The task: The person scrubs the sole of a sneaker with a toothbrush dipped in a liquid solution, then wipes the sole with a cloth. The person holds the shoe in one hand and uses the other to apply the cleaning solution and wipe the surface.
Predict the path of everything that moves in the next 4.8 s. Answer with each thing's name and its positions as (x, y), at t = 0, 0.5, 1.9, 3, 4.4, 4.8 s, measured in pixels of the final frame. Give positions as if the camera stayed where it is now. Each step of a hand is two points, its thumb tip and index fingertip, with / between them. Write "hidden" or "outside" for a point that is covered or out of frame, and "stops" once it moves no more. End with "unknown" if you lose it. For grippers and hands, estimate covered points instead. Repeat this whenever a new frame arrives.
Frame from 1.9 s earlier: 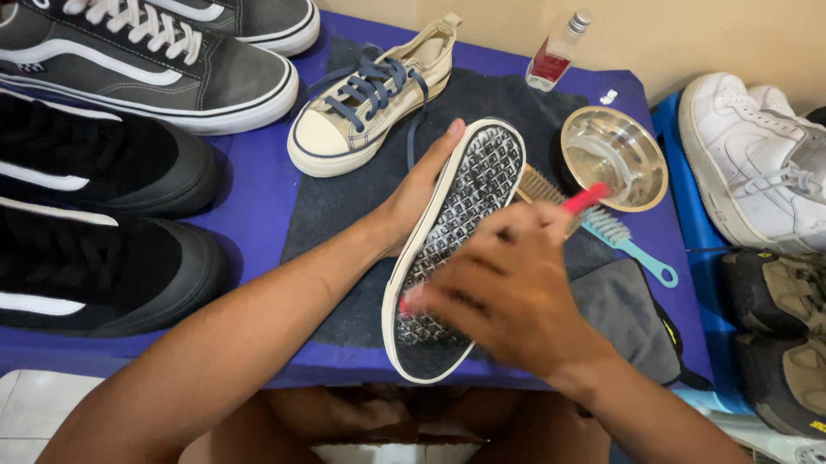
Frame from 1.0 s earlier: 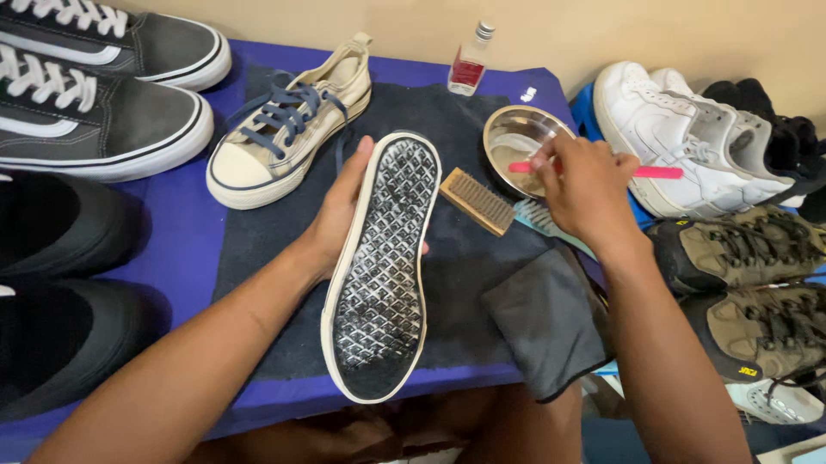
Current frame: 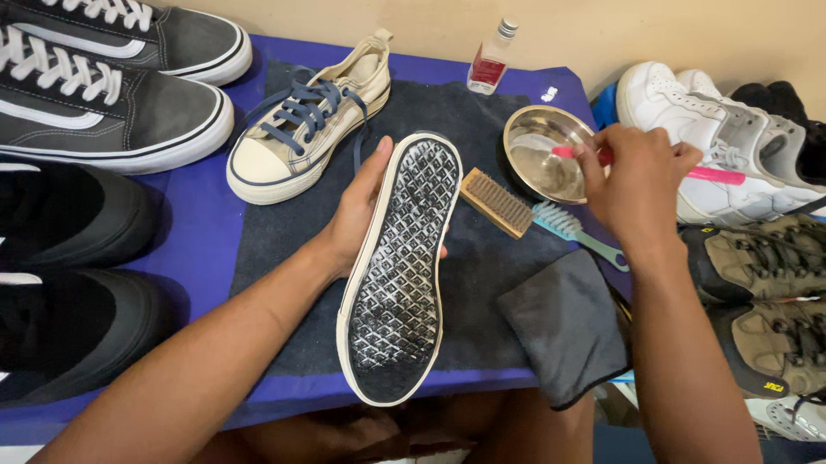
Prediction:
red toothbrush: (648, 165) (532, 259) (470, 336) (444, 309) (450, 304) (441, 308)
left hand: (388, 142)/(453, 189) (388, 145)/(450, 194) (401, 150)/(453, 185) stops
right hand: (580, 151)/(592, 159) (471, 292)/(481, 303) (383, 395)/(412, 392) (367, 390)/(401, 368) (379, 393)/(412, 371) (370, 387)/(404, 375)

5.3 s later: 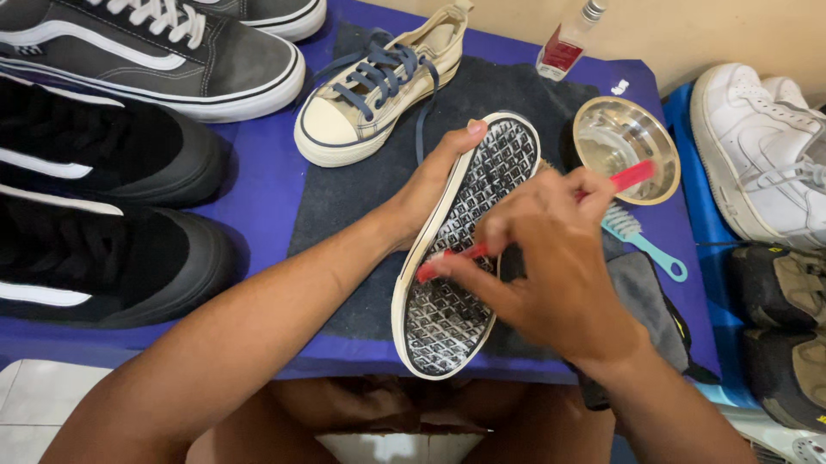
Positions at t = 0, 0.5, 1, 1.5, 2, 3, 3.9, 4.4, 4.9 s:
red toothbrush: (534, 222) (512, 211) (493, 212) (534, 164) (480, 212) (498, 230) (553, 273) (571, 249) (574, 204)
left hand: (484, 126)/(515, 165) (481, 128)/(505, 166) (480, 122)/(487, 183) (485, 129)/(514, 165) (480, 126)/(505, 176) (484, 128)/(515, 163) stops
right hand: (427, 275)/(494, 248) (434, 297)/(473, 229) (420, 311)/(453, 264) (449, 248)/(497, 182) (421, 312)/(454, 266) (407, 319)/(453, 295) (479, 347)/(523, 304) (482, 319)/(550, 281) (474, 270)/(555, 242)

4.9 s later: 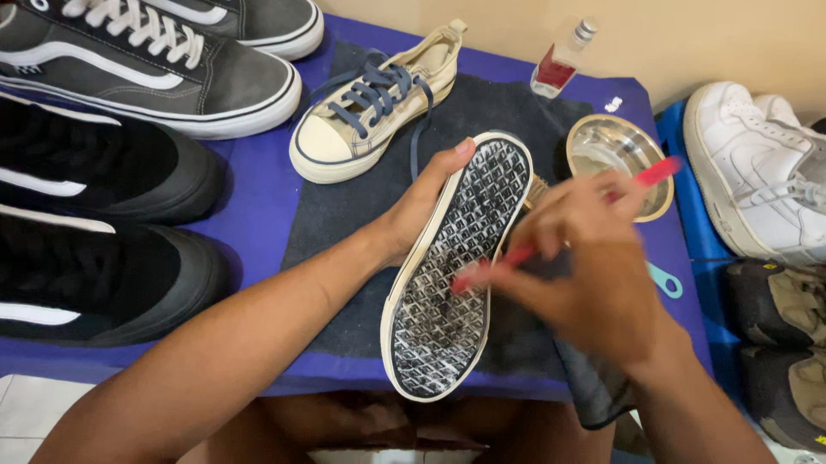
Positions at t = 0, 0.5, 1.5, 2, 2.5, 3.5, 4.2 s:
red toothbrush: (565, 226) (533, 250) (583, 159) (581, 158) (576, 199) (619, 149) (604, 147)
left hand: (470, 145)/(511, 187) (468, 143)/(510, 193) (474, 147)/(514, 192) (468, 137)/(517, 185) (472, 142)/(509, 198) (470, 146)/(519, 209) (474, 149)/(523, 191)
right hand: (466, 289)/(547, 262) (458, 331)/(521, 291) (467, 187)/(556, 172) (481, 192)/(558, 168) (496, 250)/(565, 212) (528, 165)/(618, 134) (503, 177)/(589, 140)

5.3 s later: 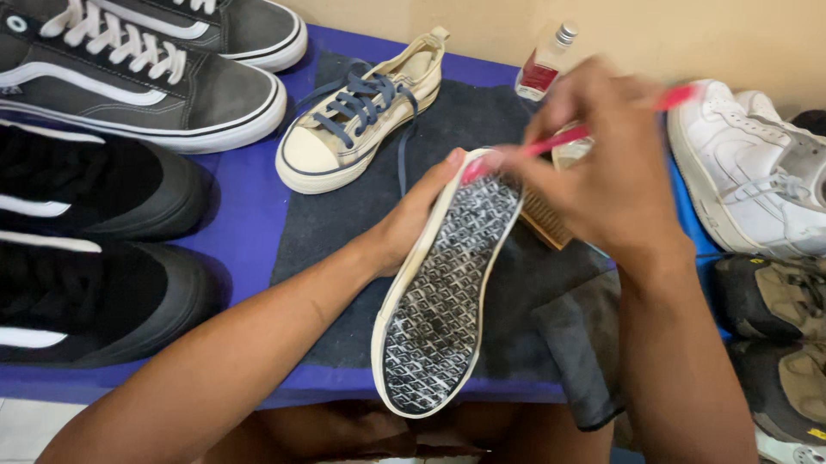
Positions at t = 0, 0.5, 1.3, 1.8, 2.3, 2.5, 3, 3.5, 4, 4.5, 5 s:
red toothbrush: (578, 133) (499, 241) (489, 244) (514, 225) (493, 259) (539, 259) (581, 268) (525, 271) (573, 286) (549, 305) (545, 312)
gray cloth with black trim: (587, 345) (587, 345) (587, 345) (587, 345) (587, 345) (587, 345) (587, 345) (587, 345) (587, 345) (587, 345) (605, 355)
left hand: (460, 157)/(500, 194) (459, 154)/(484, 207) (460, 153)/(489, 195) (463, 157)/(476, 214) (459, 152)/(506, 194) (463, 159)/(503, 198) (461, 155)/(498, 197) (465, 155)/(505, 196) (457, 152)/(491, 202) stops
right hand: (476, 161)/(553, 131) (433, 328)/(490, 281) (399, 324)/(460, 297) (431, 267)/(503, 239) (409, 335)/(458, 299) (450, 325)/(515, 298) (481, 320)/(558, 295) (445, 321)/(497, 293) (543, 302)/(515, 295) (512, 327)/(510, 325) (563, 383)/(565, 304)

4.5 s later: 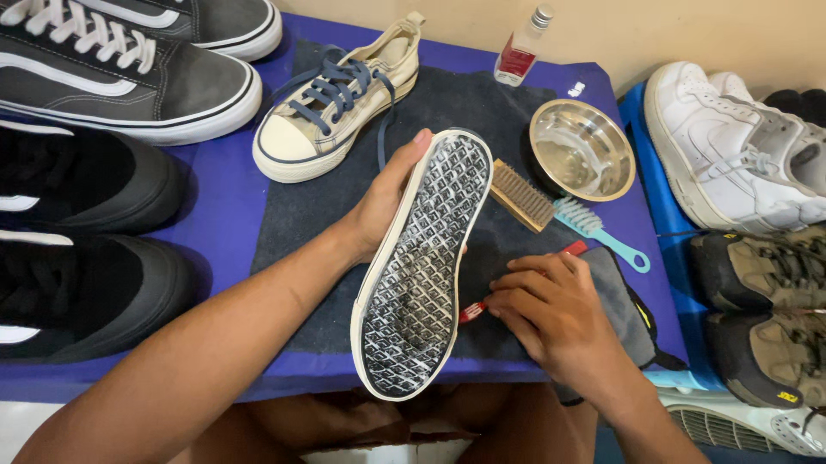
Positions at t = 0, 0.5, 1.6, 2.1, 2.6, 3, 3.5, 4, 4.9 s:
red toothbrush: (523, 280) (545, 326) stops
gray cloth with black trim: (600, 320) (573, 322) (512, 219) hidden (479, 212) (390, 374) (399, 304) (396, 414) (432, 396)
left hand: (428, 134)/(473, 186) (426, 133)/(475, 186) (436, 186)/(445, 156) (428, 136)/(461, 168) (426, 143)/(465, 172) (421, 130)/(451, 163) (424, 134)/(457, 172) (427, 134)/(457, 177) (421, 135)/(447, 173)
right hand: (493, 307)/(491, 306) (546, 361)/(546, 284) (556, 264)/(551, 208) (446, 348)/(399, 319) (484, 245)/(481, 195) (396, 384)/(372, 344) (464, 293)/(469, 261) (410, 422)/(412, 428) (445, 383)/(412, 353)

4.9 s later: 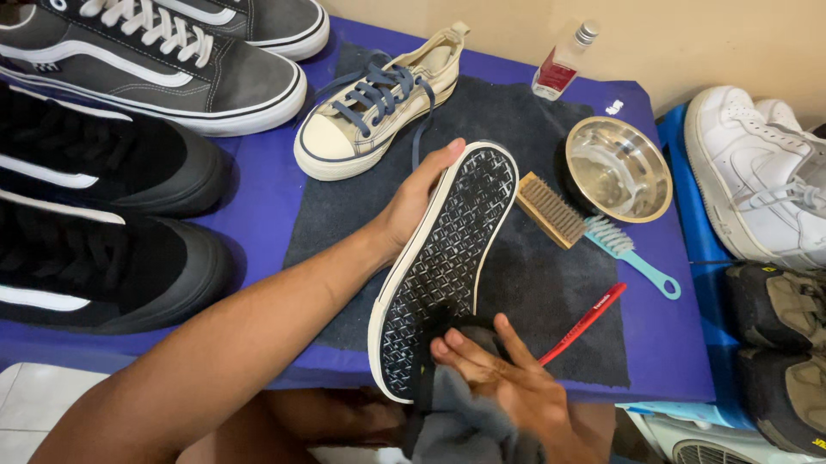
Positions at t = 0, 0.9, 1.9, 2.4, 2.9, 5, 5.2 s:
gray cloth with black trim: (462, 400) (455, 366) (600, 245) (510, 228) (594, 261) (566, 416) (653, 210)
right hand: (463, 390)/(432, 356) (432, 359)/(420, 316) (598, 260)/(621, 232) (509, 239)/(509, 187) (638, 250)/(586, 226) (528, 366)/(493, 354) (591, 248)/(615, 181)

